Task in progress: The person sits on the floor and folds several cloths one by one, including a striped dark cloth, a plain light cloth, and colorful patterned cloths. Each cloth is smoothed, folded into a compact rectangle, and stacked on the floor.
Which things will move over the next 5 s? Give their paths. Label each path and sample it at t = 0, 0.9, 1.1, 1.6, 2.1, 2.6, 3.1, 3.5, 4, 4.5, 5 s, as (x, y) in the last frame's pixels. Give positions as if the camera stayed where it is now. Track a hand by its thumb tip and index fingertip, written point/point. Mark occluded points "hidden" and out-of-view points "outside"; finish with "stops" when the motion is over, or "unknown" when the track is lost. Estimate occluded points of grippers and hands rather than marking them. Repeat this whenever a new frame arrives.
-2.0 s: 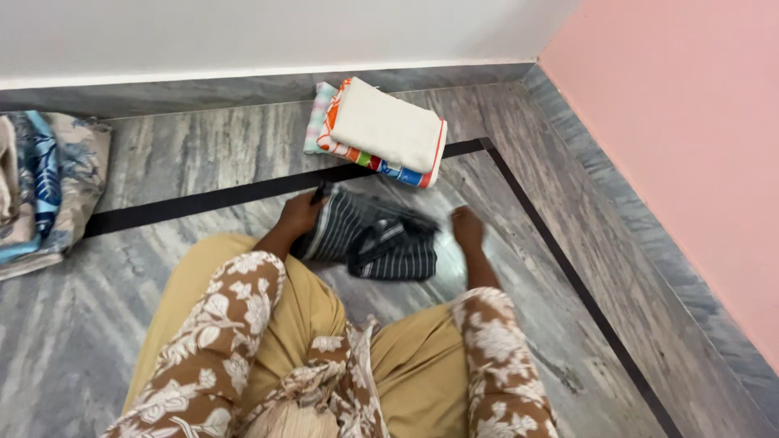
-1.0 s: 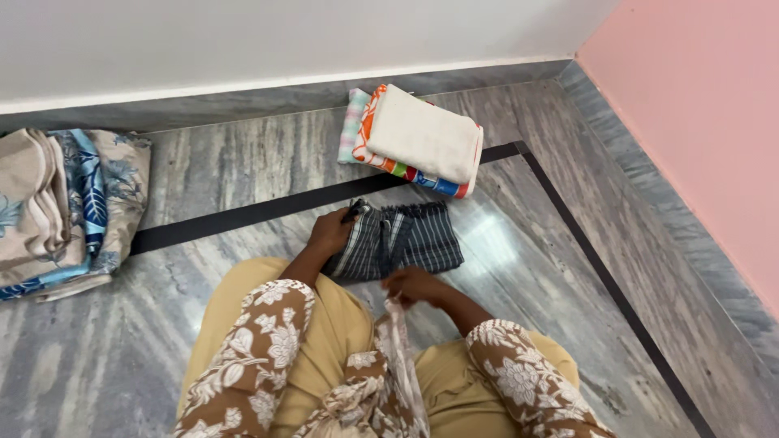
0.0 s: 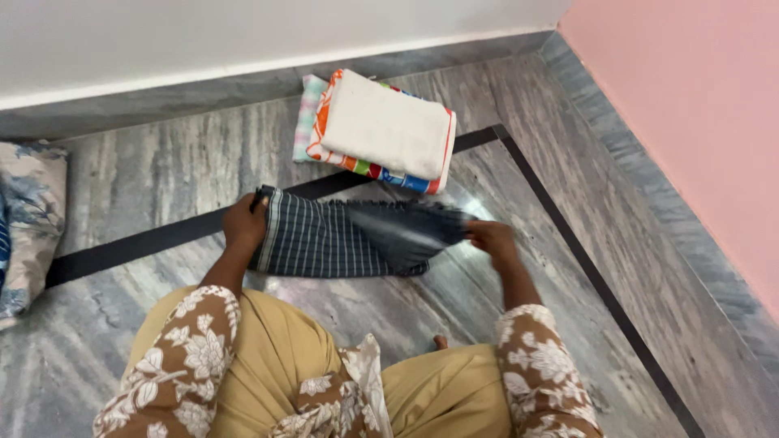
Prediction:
dark striped cloth: (353, 236) (363, 244) (370, 251) (365, 251) (368, 254) (382, 225) (373, 250) (381, 236) (335, 193) (313, 220) (310, 229)
left hand: (266, 200)/(260, 199) (245, 202)/(245, 201) (245, 204)/(242, 206) (274, 222)/(276, 203) (272, 219)/(272, 213) (246, 183)/(242, 181) (231, 227)/(229, 221) (249, 182)/(251, 170) (169, 185)/(162, 176) (362, 294)/(364, 238) (390, 317)/(393, 308)
right hand: (471, 237)/(464, 227) (449, 276)/(452, 268) (474, 288)/(480, 280) (411, 241)/(397, 217) (472, 255)/(482, 248) (566, 254)/(577, 252) (506, 291)/(510, 288) (533, 241)/(539, 241) (504, 263)/(504, 256) (387, 281)/(392, 274) (445, 252)/(454, 243)

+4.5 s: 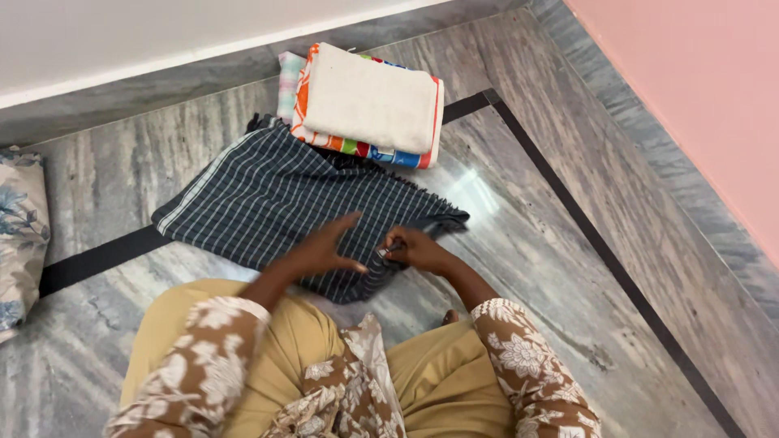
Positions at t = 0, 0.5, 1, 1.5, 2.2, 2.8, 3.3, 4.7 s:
dark striped cloth: (304, 201) (304, 210) (317, 219) (316, 219) (308, 220) (357, 228) (362, 231) (373, 227)
left hand: (362, 271)/(358, 214) (392, 291)/(394, 282) (388, 304)/(393, 282) (388, 290)/(391, 275) (367, 261)/(371, 249) (263, 237)/(249, 214) (261, 197)/(251, 189) (248, 177)/(239, 160)
right hand: (386, 255)/(391, 248) (443, 222)/(452, 212) (410, 237)/(424, 215) (430, 211)/(440, 210) (440, 257)/(436, 247) (569, 201)/(576, 204) (556, 210)/(561, 207) (555, 211)/(556, 209)

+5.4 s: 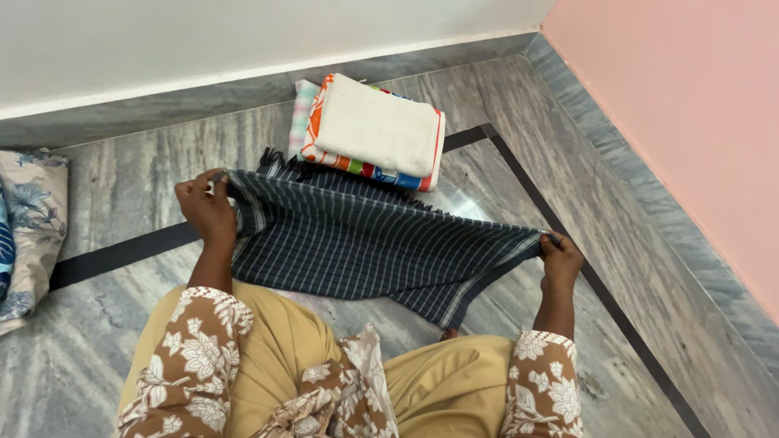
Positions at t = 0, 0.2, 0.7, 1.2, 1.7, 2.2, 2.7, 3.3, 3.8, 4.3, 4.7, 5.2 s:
dark striped cloth: (365, 237) (346, 236) (343, 230) (345, 232) (350, 233) (345, 236) (338, 235) (334, 233) (338, 235) (363, 239) (368, 240) (360, 236)
left hand: (224, 179)/(219, 174) (143, 185)/(141, 181) (357, 235)/(369, 236) (379, 263)/(387, 252) (365, 261)/(370, 247) (366, 260)/(372, 248) (366, 263)/(372, 249) (366, 264)/(363, 229) (361, 284)/(371, 243) (328, 282)/(345, 257) (307, 269)/(322, 255) (362, 271)/(342, 235)
right hand: (543, 236)/(544, 231) (514, 258)/(498, 268) (409, 280)/(397, 271) (393, 266)/(392, 259) (374, 261)/(377, 256) (382, 261)/(385, 250) (380, 259)/(382, 249) (380, 264)/(379, 247) (394, 255)/(396, 248) (490, 221)/(494, 218) (476, 221)/(478, 216) (436, 228)/(437, 225)

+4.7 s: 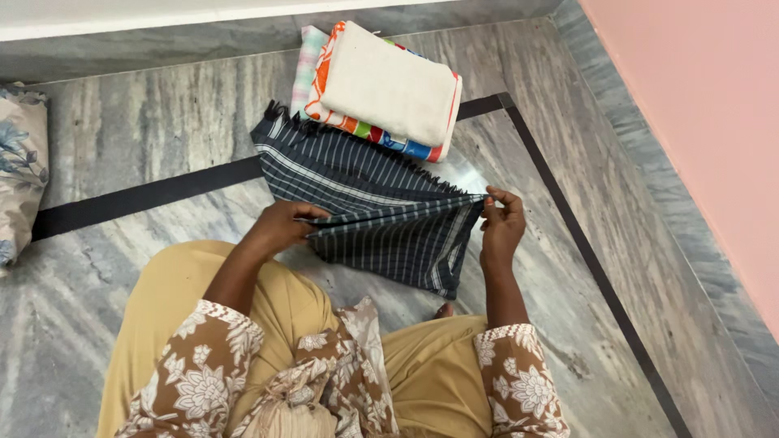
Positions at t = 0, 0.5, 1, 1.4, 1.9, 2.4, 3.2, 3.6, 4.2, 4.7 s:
dark striped cloth: (375, 207) (368, 202) (360, 199) (362, 201) (365, 204) (362, 203) (479, 109) (387, 139) (378, 76) (323, 210)
left hand: (309, 232)/(325, 219) (366, 239)/(347, 200) (392, 257)/(377, 239) (385, 268)/(381, 240) (380, 296)/(403, 249) (387, 250)/(370, 174) unknown
right hand: (489, 198)/(492, 193) (448, 201)/(449, 198) (405, 224)/(405, 220) (435, 209)/(437, 204) (430, 208)/(433, 203) (425, 211)/(439, 196) (380, 218)/(406, 190) (463, 198)/(471, 182) (531, 209)/(536, 201) (440, 278)/(444, 255)

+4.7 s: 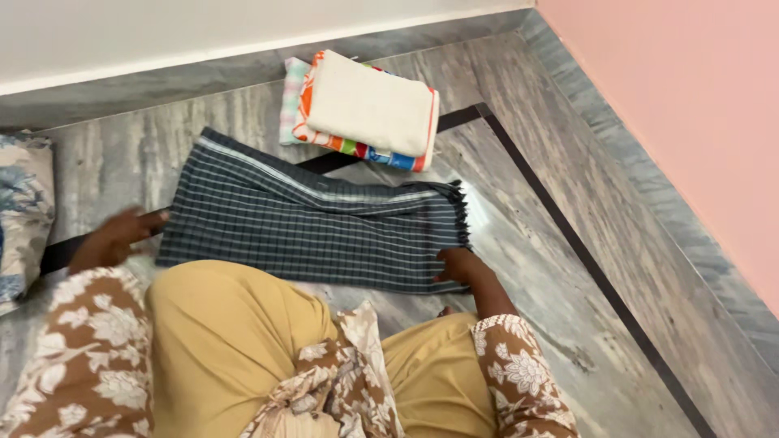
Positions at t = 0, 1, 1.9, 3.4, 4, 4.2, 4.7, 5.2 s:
dark striped cloth: (319, 226) (310, 203) (331, 220) (290, 208) (391, 237) (369, 239) (364, 233) (363, 227)
left hand: (169, 214)/(155, 205) (141, 211)/(152, 211) (246, 174)/(239, 170) (367, 264)/(357, 256) (325, 213)/(327, 224) (325, 214)/(328, 233) (333, 227)/(316, 217) (336, 218)/(318, 211)
right hand: (438, 283)/(440, 261) (458, 243)/(460, 239) (470, 239)/(494, 230) (383, 226)/(390, 226) (435, 208)/(442, 208) (409, 200)/(409, 199) (390, 231)/(408, 245) (386, 224)/(395, 215)

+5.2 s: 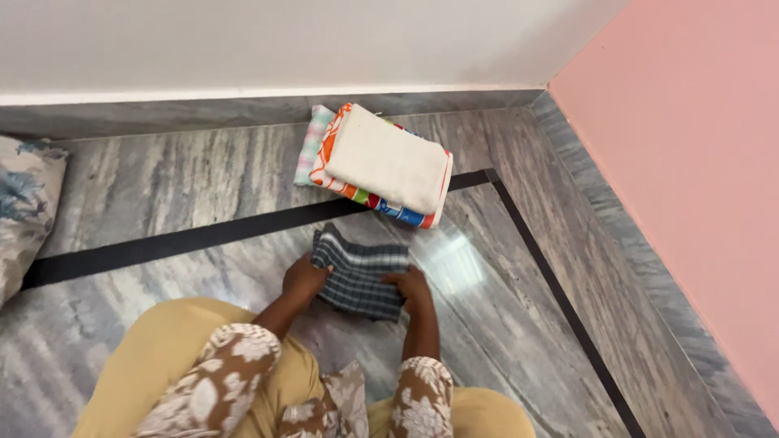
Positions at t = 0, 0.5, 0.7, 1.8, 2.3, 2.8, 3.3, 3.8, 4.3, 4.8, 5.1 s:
dark striped cloth: (360, 275) (393, 157) (388, 154) (453, 239) (555, 402) (577, 365) (565, 377) (443, 251) (359, 288) (359, 285) (383, 304)
stack of folded cream and colorful cloths: (380, 164) (380, 164) (385, 165) (445, 243) (548, 401) (578, 390) outside stops
left hand: (334, 263)/(317, 253) (373, 159)/(346, 124) (362, 158)/(331, 123) (418, 247)/(393, 216) (502, 369)/(491, 347) (396, 311)/(380, 305) (358, 402)/(348, 383) (342, 427)/(336, 404) (331, 293)/(314, 269) (387, 319)/(379, 313) (348, 347)/(350, 294)
right hand: (384, 275)/(394, 266) (421, 174)/(453, 162) (413, 180)/(446, 169) (477, 264)/(493, 251) (566, 432)/outside (581, 381)/(661, 395) (579, 380)/(590, 380) (482, 264)/(482, 246) (418, 306)/(427, 295) (410, 293)/(405, 292) (445, 312)/(444, 305)

